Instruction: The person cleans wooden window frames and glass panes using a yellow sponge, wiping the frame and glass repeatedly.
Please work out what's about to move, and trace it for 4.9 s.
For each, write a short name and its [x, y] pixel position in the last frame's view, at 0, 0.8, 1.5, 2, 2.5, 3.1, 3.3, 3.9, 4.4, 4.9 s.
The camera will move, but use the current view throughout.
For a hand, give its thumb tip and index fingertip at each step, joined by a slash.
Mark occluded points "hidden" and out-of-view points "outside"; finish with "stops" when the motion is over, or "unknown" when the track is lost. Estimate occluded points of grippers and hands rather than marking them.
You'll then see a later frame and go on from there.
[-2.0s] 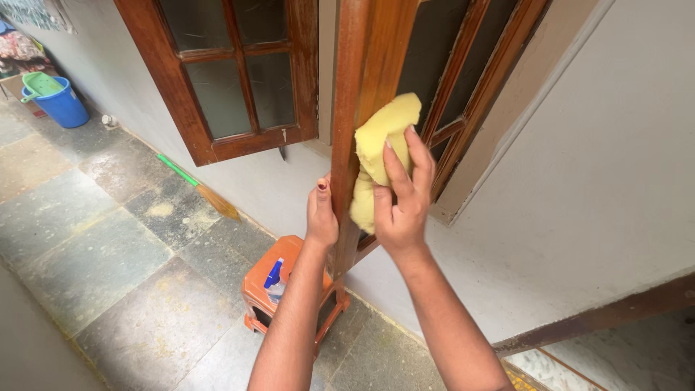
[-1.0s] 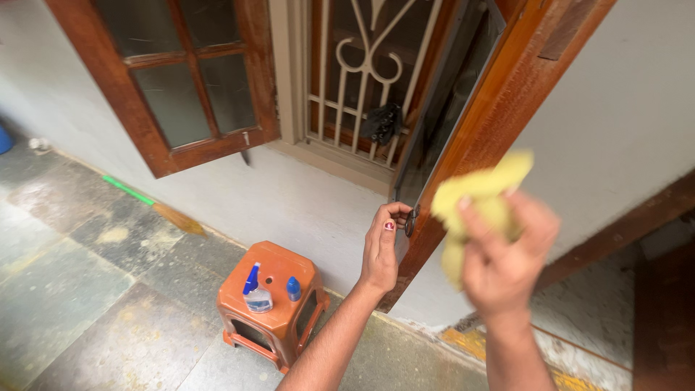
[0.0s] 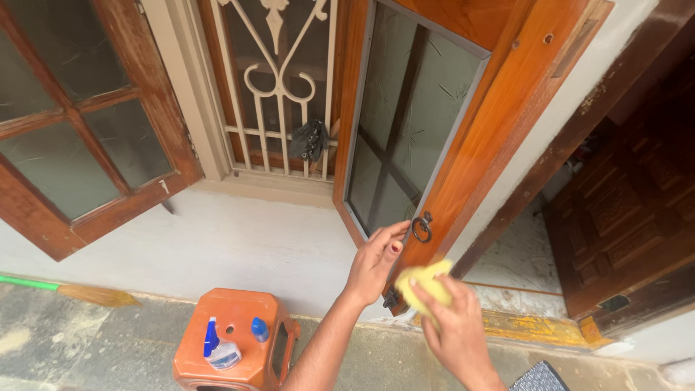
yellow sponge: [424, 287] [480, 214] [428, 155] [458, 141] [489, 53] [334, 7] [426, 8] [304, 200] [333, 189] [323, 179]
wooden shutter with mesh screen: [407, 130] [427, 123] [429, 102] [426, 104] [428, 100] [424, 113] [438, 120] [428, 115] stops
dark patterned cloth: [308, 141] [308, 141] [308, 141] [308, 141] [308, 141] [308, 141] [308, 141] [308, 141] [290, 133] [267, 237]
left hand: [396, 243]/[408, 223] [445, 254]/[434, 219] [425, 154]/[414, 116] [456, 155]/[477, 130] [504, 78]/[500, 28] [345, 9]/outside [434, 43]/outside [294, 181]/[295, 174] [290, 145]/[272, 123] [270, 214]/[261, 212]
right hand: [428, 310]/[419, 282] [473, 242]/[469, 212] [513, 189]/[547, 171] [491, 155]/[524, 142] [488, 153]/[525, 143] [487, 163]/[520, 155] [484, 159]/[525, 149] [370, 183]/[401, 158] [332, 188]/[356, 154] [321, 179]/[340, 147]

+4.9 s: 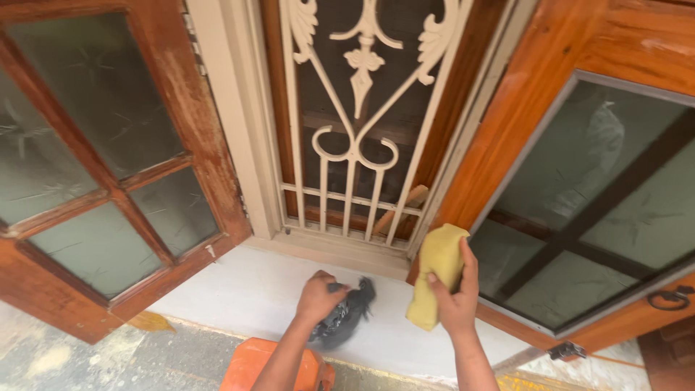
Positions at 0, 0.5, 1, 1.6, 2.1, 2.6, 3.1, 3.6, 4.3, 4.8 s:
yellow sponge: [437, 275] [409, 205] [375, 189] [309, 184] [229, 94] [268, 233] [260, 213] [243, 177] [258, 195] [215, 17]
four-pane wooden shutter: [111, 187] [111, 187] [111, 187] [111, 187] [111, 187] [111, 187] [111, 187] [87, 171] [86, 167] [62, 144]
dark patterned cloth: [342, 315] [144, 207] outside [101, 291] [197, 325] [241, 332] [245, 367] [178, 384] hidden hidden
left hand: [347, 287]/[335, 281] [130, 167]/[119, 132] outside [160, 244]/[156, 223] [219, 247]/[218, 243] [218, 313]/[213, 302] [237, 358]/[232, 347] [193, 176]/[181, 145] [203, 114]/[202, 78] [191, 113]/[150, 85]
right hand: [433, 275]/[461, 239] [404, 207]/[433, 172] [368, 188]/[389, 146] [304, 195]/[280, 173] [235, 117]/[196, 86] [272, 245]/[250, 232] [272, 235]/[250, 214] [254, 190]/[251, 154] [262, 193]/[261, 160] [226, 43]/[177, 2]

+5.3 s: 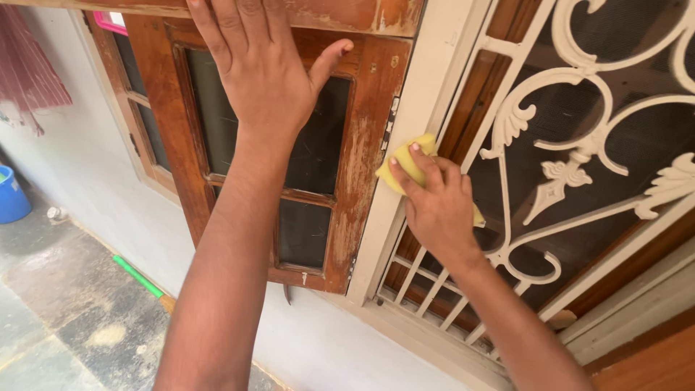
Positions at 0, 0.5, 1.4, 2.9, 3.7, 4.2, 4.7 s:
yellow sponge: [418, 172] [478, 1] [436, 153] [402, 346] [430, 363] [430, 370] [427, 365]
four-pane wooden shutter: [277, 174] [277, 174] [264, 159] [273, 167] [280, 179] [278, 176] [273, 181]
worn wooden shutter panel: [293, 13] outside outside hidden hidden hidden hidden
left hand: [349, 35]/outside outside [369, 195]/[359, 167] [388, 218]/[364, 178] [384, 215]/[368, 179] [378, 212]/[363, 178] [369, 217]/[358, 188]
right hand: [410, 194]/[393, 164] [481, 21]/outside [422, 174]/[429, 146] [399, 356]/[380, 335] [432, 369]/[415, 340] [417, 366]/[422, 336] [412, 377]/[412, 343]

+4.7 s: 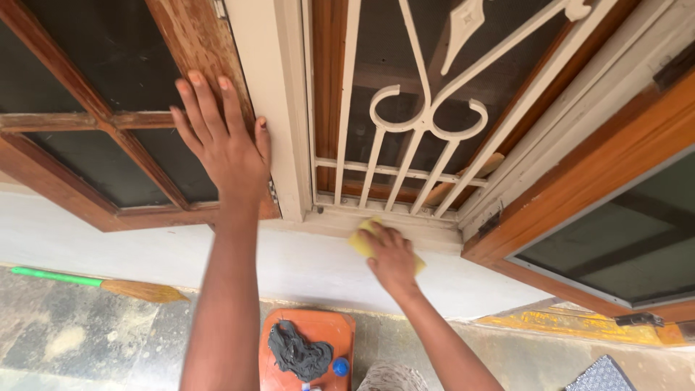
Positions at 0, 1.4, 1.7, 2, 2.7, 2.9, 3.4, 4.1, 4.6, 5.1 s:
yellow sponge: [380, 245] [378, 260] [263, 232] [288, 233] [373, 239] [422, 245] [433, 237] [387, 246] [378, 288] [478, 192]
left hand: [258, 121]/[225, 85] [363, 249]/[353, 249] [247, 230]/[241, 244] [286, 225]/[281, 228] [394, 241]/[353, 242] [446, 267]/[413, 243] [418, 267]/[435, 239] [377, 254]/[374, 225] [353, 273]/[377, 265] [384, 261]/[400, 262]
right hand: [370, 261]/[361, 232] [408, 264]/[409, 234] [409, 270]/[408, 235] [407, 270]/[407, 234] [434, 303]/[435, 271] [438, 312]/[436, 289] [445, 325]/[432, 310] [404, 265]/[403, 222] [385, 333]/[365, 316] [458, 192]/[489, 172]

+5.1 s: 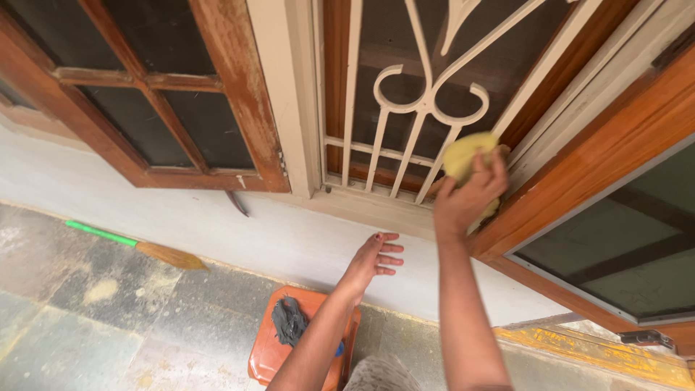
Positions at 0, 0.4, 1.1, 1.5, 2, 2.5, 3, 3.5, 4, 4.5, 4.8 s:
yellow sponge: [471, 172] [420, 211] [450, 175] [427, 212] [383, 150] [391, 153] [383, 181] [375, 172] [360, 151] [355, 172] [372, 151]
left hand: [378, 233]/[396, 238] [375, 242]/[378, 233] [373, 243]/[378, 232] [389, 239]/[382, 223] [395, 162]/[351, 137] [400, 177]/[392, 149] [378, 198]/[380, 168] [374, 195]/[370, 161] [360, 172]/[363, 139] [354, 192]/[359, 160] [374, 173]/[367, 143]
right hand: [453, 172]/[481, 151] [416, 211]/[435, 189] [428, 188]/[450, 161] [420, 216]/[438, 188] [409, 198]/[416, 183] [397, 219]/[394, 210] [414, 208]/[405, 200] [405, 145]/[400, 142] stops

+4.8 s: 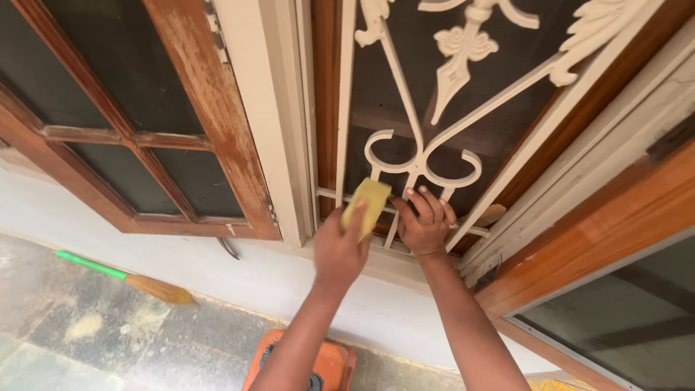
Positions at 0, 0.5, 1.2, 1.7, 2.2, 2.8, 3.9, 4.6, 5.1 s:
yellow sponge: [365, 207] [361, 276] [330, 240] [332, 225] [344, 211] [358, 247] [377, 243] [400, 262] [444, 272]
left hand: [366, 229]/[359, 199] [370, 270]/[373, 229] [336, 235]/[325, 205] [336, 208]/[323, 180] [350, 223]/[346, 181] [360, 216]/[346, 205] [361, 341]/[371, 323] [357, 328]/[364, 308] [360, 300]/[363, 281]
right hand: [402, 202]/[395, 197] [404, 202]/[393, 197] [404, 207]/[391, 201] [406, 210]/[392, 203] [403, 210]/[392, 204] [401, 210]/[390, 204] [380, 227]/[382, 203] [400, 246]/[406, 219] [434, 269]/[464, 235]

